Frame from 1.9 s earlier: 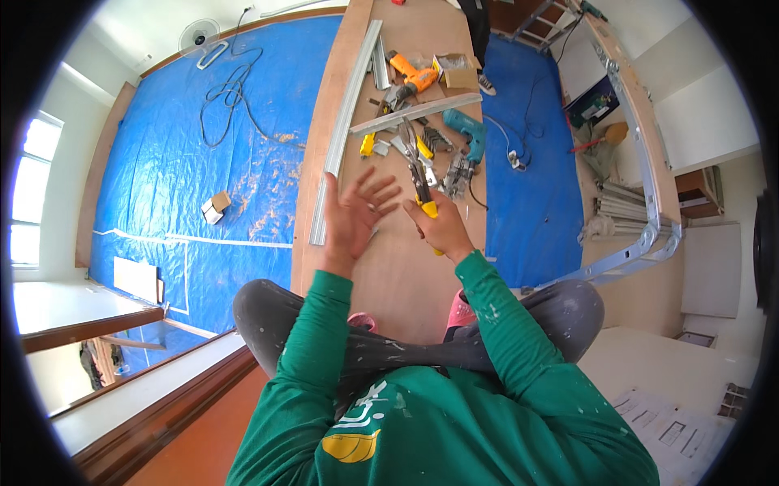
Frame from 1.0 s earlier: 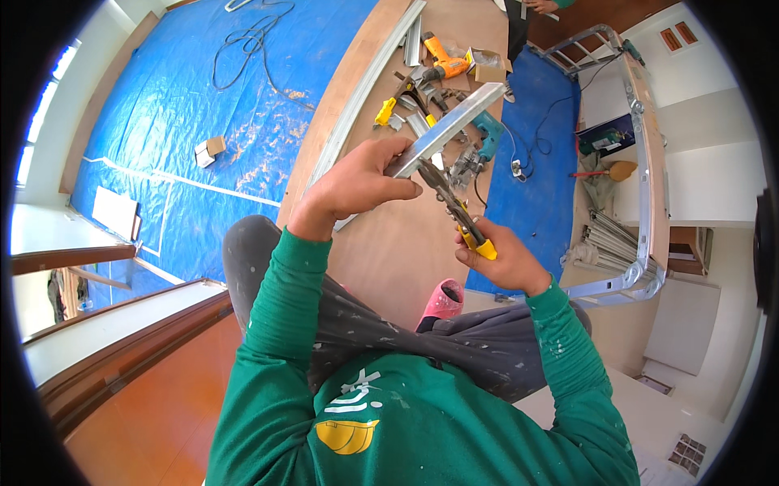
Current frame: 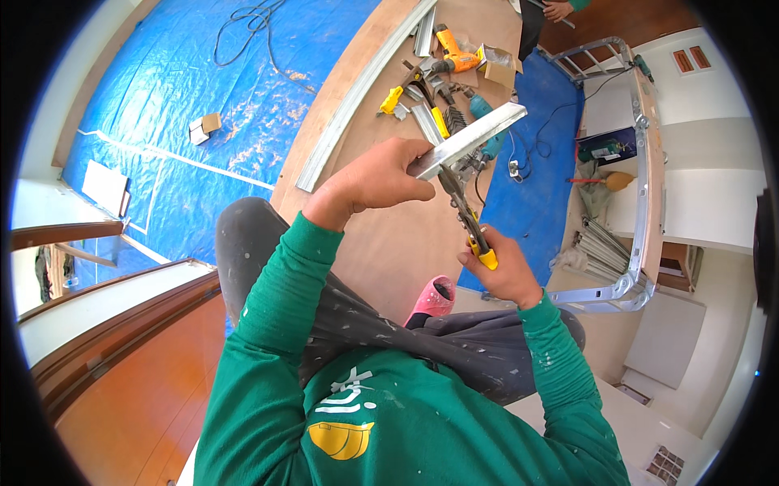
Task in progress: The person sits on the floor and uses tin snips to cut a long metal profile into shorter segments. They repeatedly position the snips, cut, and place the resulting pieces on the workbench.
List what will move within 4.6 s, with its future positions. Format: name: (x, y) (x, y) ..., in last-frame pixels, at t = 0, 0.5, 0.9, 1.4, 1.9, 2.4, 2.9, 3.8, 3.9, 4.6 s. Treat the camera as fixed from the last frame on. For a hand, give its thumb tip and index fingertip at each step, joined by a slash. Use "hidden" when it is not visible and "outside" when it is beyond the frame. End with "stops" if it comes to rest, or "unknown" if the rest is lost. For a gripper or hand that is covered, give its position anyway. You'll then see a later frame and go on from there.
yellow-handled tin snips: (465, 214) (454, 220) (454, 205) (447, 181) (452, 178) (455, 172) (463, 171) (408, 190) (401, 192) (418, 160)
medium-length silver metal channel: (463, 143) (455, 153) (450, 145) (446, 126) (450, 124) (449, 116) (454, 118) (402, 148) (395, 150) (425, 109)
left hand: (424, 189)/(428, 171) (419, 197)/(421, 181) (408, 152)/(397, 132) (476, 207)/(466, 200) (472, 210)/(464, 198) (474, 204)/(463, 191) (483, 206)/(465, 190) (438, 227)/(430, 221) (432, 225)/(424, 223) (418, 174)/(391, 151)
right hand: (459, 256)/(476, 251) (448, 261)/(464, 259) (447, 246)/(464, 245) (445, 219)/(447, 205) (442, 219)/(446, 207) (440, 220)/(444, 205) (448, 215)/(452, 213) (398, 229)/(403, 228) (391, 228)/(400, 231) (401, 182)/(406, 198)

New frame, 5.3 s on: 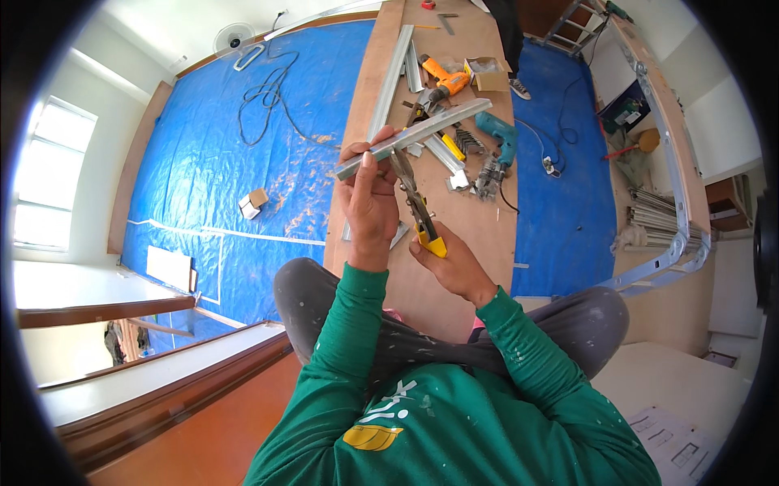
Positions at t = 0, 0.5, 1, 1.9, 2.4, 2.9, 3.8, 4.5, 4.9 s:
yellow-handled tin snips: (416, 204) (421, 209) (423, 211) (438, 214) (450, 217) (461, 215) (544, 148) (519, 158) (480, 175)
medium-length silver metal channel: (414, 134) (418, 134) (413, 133) (428, 141) (439, 151) (361, 131) (461, 176) (435, 193) (433, 213)
left hand: (364, 156)/(367, 143) (369, 155)/(371, 142) (366, 157)/(363, 139) (392, 162)/(385, 151) (412, 166)/(405, 154) (343, 143)/(337, 137) (450, 208)/(440, 179) (416, 171)/(418, 174) (404, 164)/(411, 174)
right hand: (410, 243)/(418, 241) (414, 250)/(421, 246) (415, 251)/(425, 245) (421, 253)/(435, 258) (426, 251)/(443, 259) (450, 250)/(452, 250) (521, 172)/(500, 161) (505, 188)/(485, 186) (476, 235)/(471, 215)

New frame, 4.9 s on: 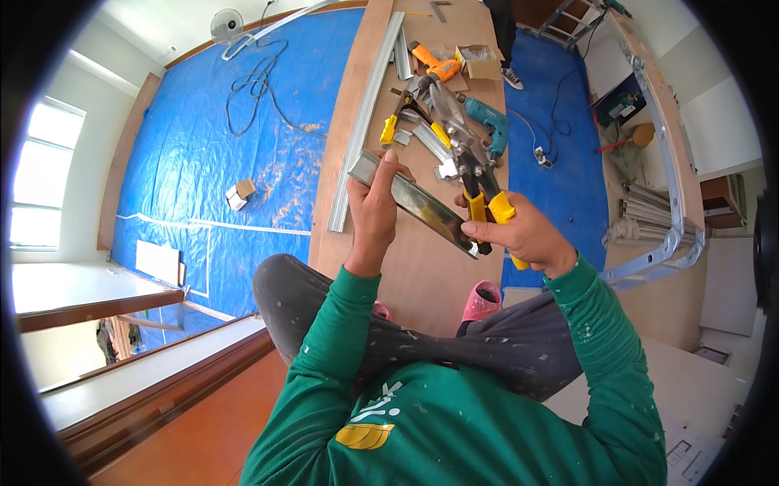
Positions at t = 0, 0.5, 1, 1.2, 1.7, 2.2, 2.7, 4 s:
yellow-handled tin snips: (470, 164) (448, 180) (465, 165) (488, 154) (487, 169) (472, 191) (475, 190) (467, 194)
medium-length silver metal channel: (420, 204) (415, 202) (435, 200) (453, 184) (416, 146) (409, 146) (416, 146) (413, 153)
left hand: (389, 153)/(397, 163) (382, 147)/(402, 169) (388, 156)/(433, 164) (451, 178)/(459, 179) (421, 169)/(409, 166) (406, 172)/(396, 153) (412, 174)/(405, 163) (410, 177)/(404, 167)
right hand: (465, 227)/(460, 206) (444, 251)/(449, 215) (442, 233)/(445, 209) (454, 218)/(456, 197) (466, 219)/(467, 199) (474, 230)/(479, 194) (475, 230)/(482, 193) (467, 235)/(479, 215)

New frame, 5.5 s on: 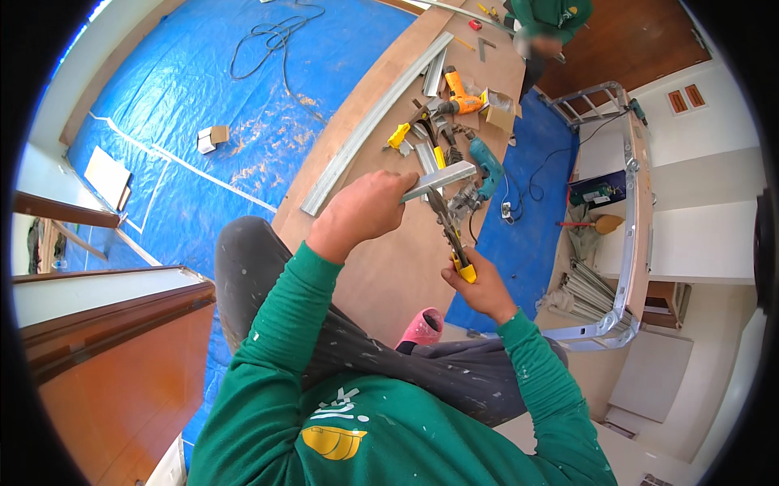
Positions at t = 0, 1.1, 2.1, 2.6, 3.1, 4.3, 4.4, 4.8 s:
yellow-handled tin snips: (450, 233) (450, 233) (453, 217) (461, 218) (458, 223) (426, 239) (424, 241) (457, 259)
medium-length silver metal channel: (428, 183) (437, 186) (421, 170) (429, 170) (406, 156) (413, 180) (413, 178) (421, 174)
left hand: (395, 201)/(408, 189) (403, 206)/(415, 191) (394, 191)/(405, 181) (404, 191)/(417, 177) (394, 179)/(394, 167) (407, 199)/(402, 179) (408, 194)/(406, 172) (414, 176)/(414, 188)
right hand: (441, 270)/(452, 264) (434, 268)/(454, 273) (444, 249)/(461, 233) (449, 254)/(460, 242) (448, 258)/(461, 249) (403, 258)/(439, 241) (401, 259)/(439, 239) (441, 178)/(442, 173)

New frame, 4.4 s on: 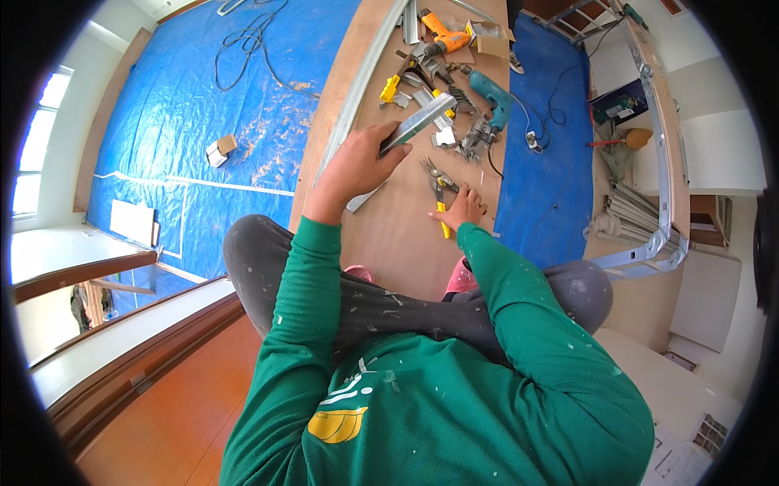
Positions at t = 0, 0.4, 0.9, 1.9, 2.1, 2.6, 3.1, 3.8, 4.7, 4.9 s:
yellow-handled tin snips: (442, 191) (465, 202) (465, 202) (465, 202) (465, 202) (444, 192) (448, 182) (487, 137) (465, 140) (464, 141)
medium-length silver metal channel: (408, 130) (414, 124) (459, 145) (472, 165) (451, 161) (427, 141) (403, 107) (381, 84) (396, 80) (397, 81)
left hand: (407, 148)/(400, 127) (405, 127)/(411, 139) (462, 146)/(478, 152) (476, 165)/(473, 186) (458, 158)/(456, 174) (433, 139)/(434, 155) (403, 124)/(402, 129) (374, 93)/(390, 94) (390, 102)/(405, 93) (391, 106)/(401, 88)
right hand: (432, 215)/(465, 186) (446, 124)/(449, 119) (493, 81)/(465, 88) (504, 101)/(488, 103) (507, 95)/(505, 102) (436, 229)/(458, 197) (443, 199)/(457, 182) (491, 177)/(502, 123) (476, 191)/(493, 131) (476, 193)/(492, 132)

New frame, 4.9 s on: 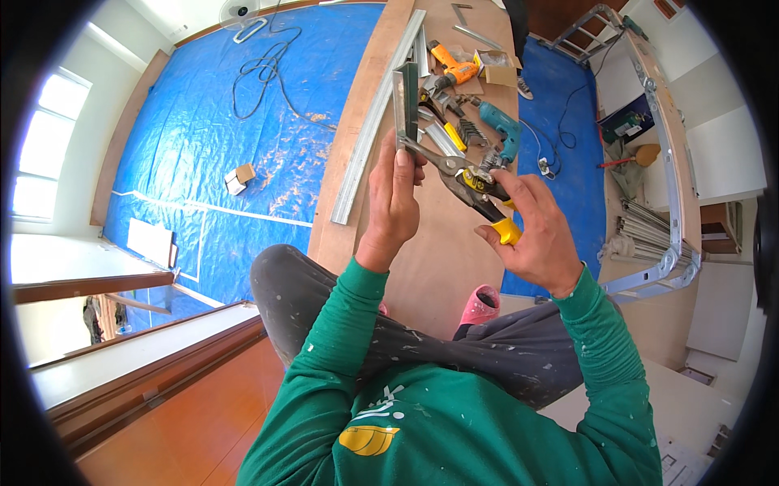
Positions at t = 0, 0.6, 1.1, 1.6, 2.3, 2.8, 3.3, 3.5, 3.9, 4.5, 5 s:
yellow-handled tin snips: (469, 185) (473, 183) (479, 184) (461, 191) (449, 200) (451, 199) (455, 201) (462, 203) (454, 205) stops
medium-length silver metal channel: (405, 124) (412, 127) (413, 132) (407, 152) (404, 154) (404, 154) (412, 157) (433, 163) (428, 155) (422, 153) (419, 152)
left hand: (401, 150)/(410, 130) (406, 151)/(409, 122) (406, 158)/(414, 137) (404, 169)/(419, 154) (407, 172)/(429, 160) (408, 170)/(429, 158) (414, 171)/(430, 157) (433, 173)/(437, 150) (431, 169)/(426, 146) (421, 172)/(423, 148) (415, 166)/(423, 148)
right hand: (484, 231)/(497, 171) (491, 227)/(503, 167) (488, 223)/(503, 166) (463, 235)/(479, 179) (461, 235)/(477, 180) (469, 232)/(480, 179) (472, 230)/(479, 181) (483, 227)/(486, 182) (484, 231)/(483, 182) (479, 238)/(479, 188) (483, 239)/(481, 185)

